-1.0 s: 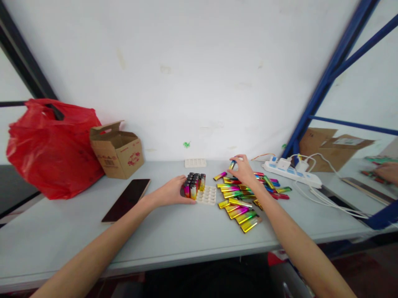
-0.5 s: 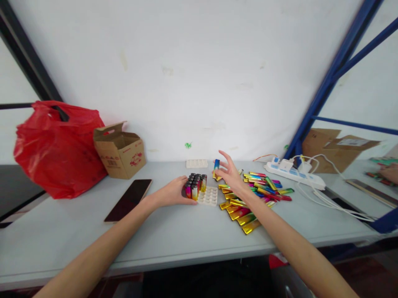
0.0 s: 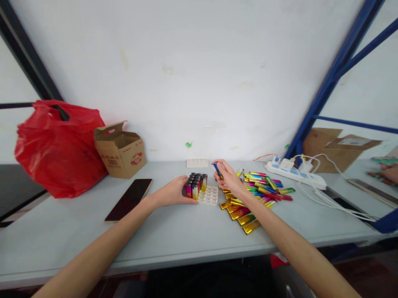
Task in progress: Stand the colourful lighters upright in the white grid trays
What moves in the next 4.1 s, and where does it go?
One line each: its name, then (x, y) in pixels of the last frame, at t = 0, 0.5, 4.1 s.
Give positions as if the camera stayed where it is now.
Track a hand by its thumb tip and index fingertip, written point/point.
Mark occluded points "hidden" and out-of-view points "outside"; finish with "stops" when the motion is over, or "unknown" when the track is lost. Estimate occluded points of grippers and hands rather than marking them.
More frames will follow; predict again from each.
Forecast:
blue and gold lighter: (218, 171) (219, 177) (204, 183)
right hand: (215, 163)/(211, 166) (215, 168)/(220, 182) (220, 162)/(219, 167)

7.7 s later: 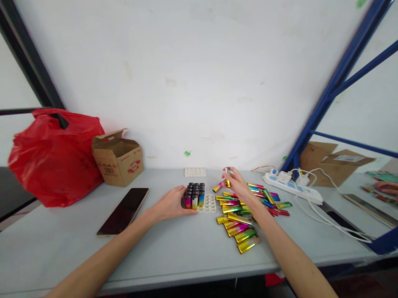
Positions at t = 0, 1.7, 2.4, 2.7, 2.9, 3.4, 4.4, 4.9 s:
silver and gold lighter: (228, 177) (202, 205) stops
red and gold lighter: hidden hidden hidden hidden (251, 181) (220, 183) (217, 184) (210, 191)
right hand: (223, 173)/(223, 171) (198, 206)/(203, 203) (235, 175)/(235, 179) (259, 184)/(255, 180) (251, 182)/(250, 182) (220, 177)/(218, 176) (211, 182)/(214, 190) (208, 188)/(211, 193)

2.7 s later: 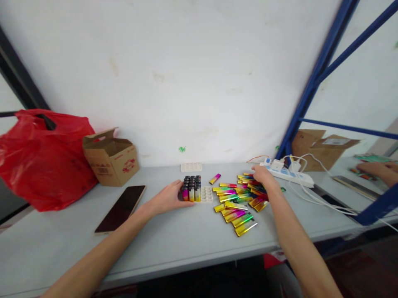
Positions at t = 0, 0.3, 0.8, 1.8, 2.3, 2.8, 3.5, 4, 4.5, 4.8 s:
red and gold lighter: hidden (245, 171) (214, 174) (212, 175) (205, 183) stops
magenta and gold lighter: (215, 179) (215, 179) hidden hidden hidden hidden (216, 179) (218, 167) (218, 169) (217, 174)
right hand: (254, 174)/(249, 171) (246, 172)/(245, 173) (214, 168)/(212, 168) (206, 174)/(210, 181) (203, 180)/(207, 185) (203, 188)/(206, 188) (217, 181)/(216, 179) (217, 166)/(217, 165) (214, 163)/(213, 171) (213, 165)/(218, 179)

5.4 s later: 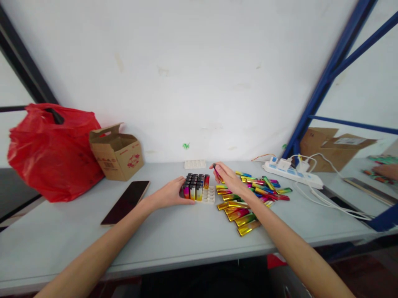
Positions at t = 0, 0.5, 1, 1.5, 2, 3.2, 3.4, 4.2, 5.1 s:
magenta and gold lighter: (217, 173) (207, 183) (207, 184) (207, 184) (207, 184) (207, 184) (207, 184) hidden hidden
red and gold lighter: hidden hidden hidden (228, 180) (225, 166) (228, 173) (224, 174) (206, 187) (205, 186)
right hand: (215, 167)/(211, 172) (207, 182)/(208, 181) (214, 179)/(219, 184) (228, 182)/(225, 178) (224, 166)/(224, 162) (218, 168)/(226, 179) (215, 170)/(221, 180) (205, 186)/(204, 184) (245, 169)/(242, 167)

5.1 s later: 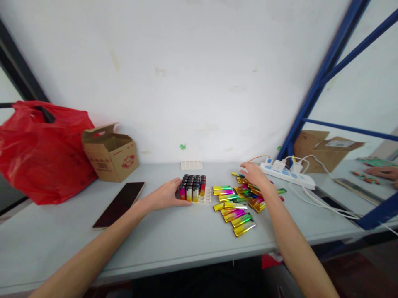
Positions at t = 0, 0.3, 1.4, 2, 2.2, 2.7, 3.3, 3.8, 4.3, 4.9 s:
blue and gold lighter: (238, 175) (236, 176) (218, 173) (216, 172) (213, 178) (203, 189) stops
silver and gold lighter: (236, 205) (236, 205) (236, 205) (236, 205) (236, 205) (236, 205) (236, 205) (236, 205) (230, 186) (227, 187)
right hand: (241, 170)/(238, 168) (239, 176)/(238, 177) (210, 169)/(217, 180) (211, 171)/(211, 177) (207, 178)/(209, 182) (202, 192)/(203, 192) (222, 186)/(225, 189) (239, 209)/(240, 207) (233, 187)/(233, 185) (255, 236)/(248, 226)

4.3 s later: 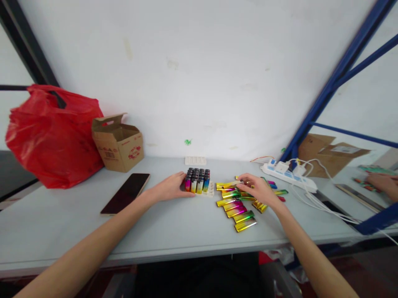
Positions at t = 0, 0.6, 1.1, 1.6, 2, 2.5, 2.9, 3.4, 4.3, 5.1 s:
silver and gold lighter: (246, 224) (245, 224) (243, 198) (237, 186) (235, 188) (235, 188) (235, 188) hidden hidden hidden
magenta and gold lighter: (233, 205) (233, 205) (233, 205) (233, 205) (233, 205) (230, 202) (235, 200) (228, 165) hidden (209, 185)
right hand: (237, 184)/(236, 182) (256, 232)/(249, 222) (249, 201)/(245, 201) (242, 190)/(238, 186) (240, 206)/(239, 204) (240, 209)/(238, 206) (241, 204)/(238, 200) (226, 159)/(226, 163) unknown

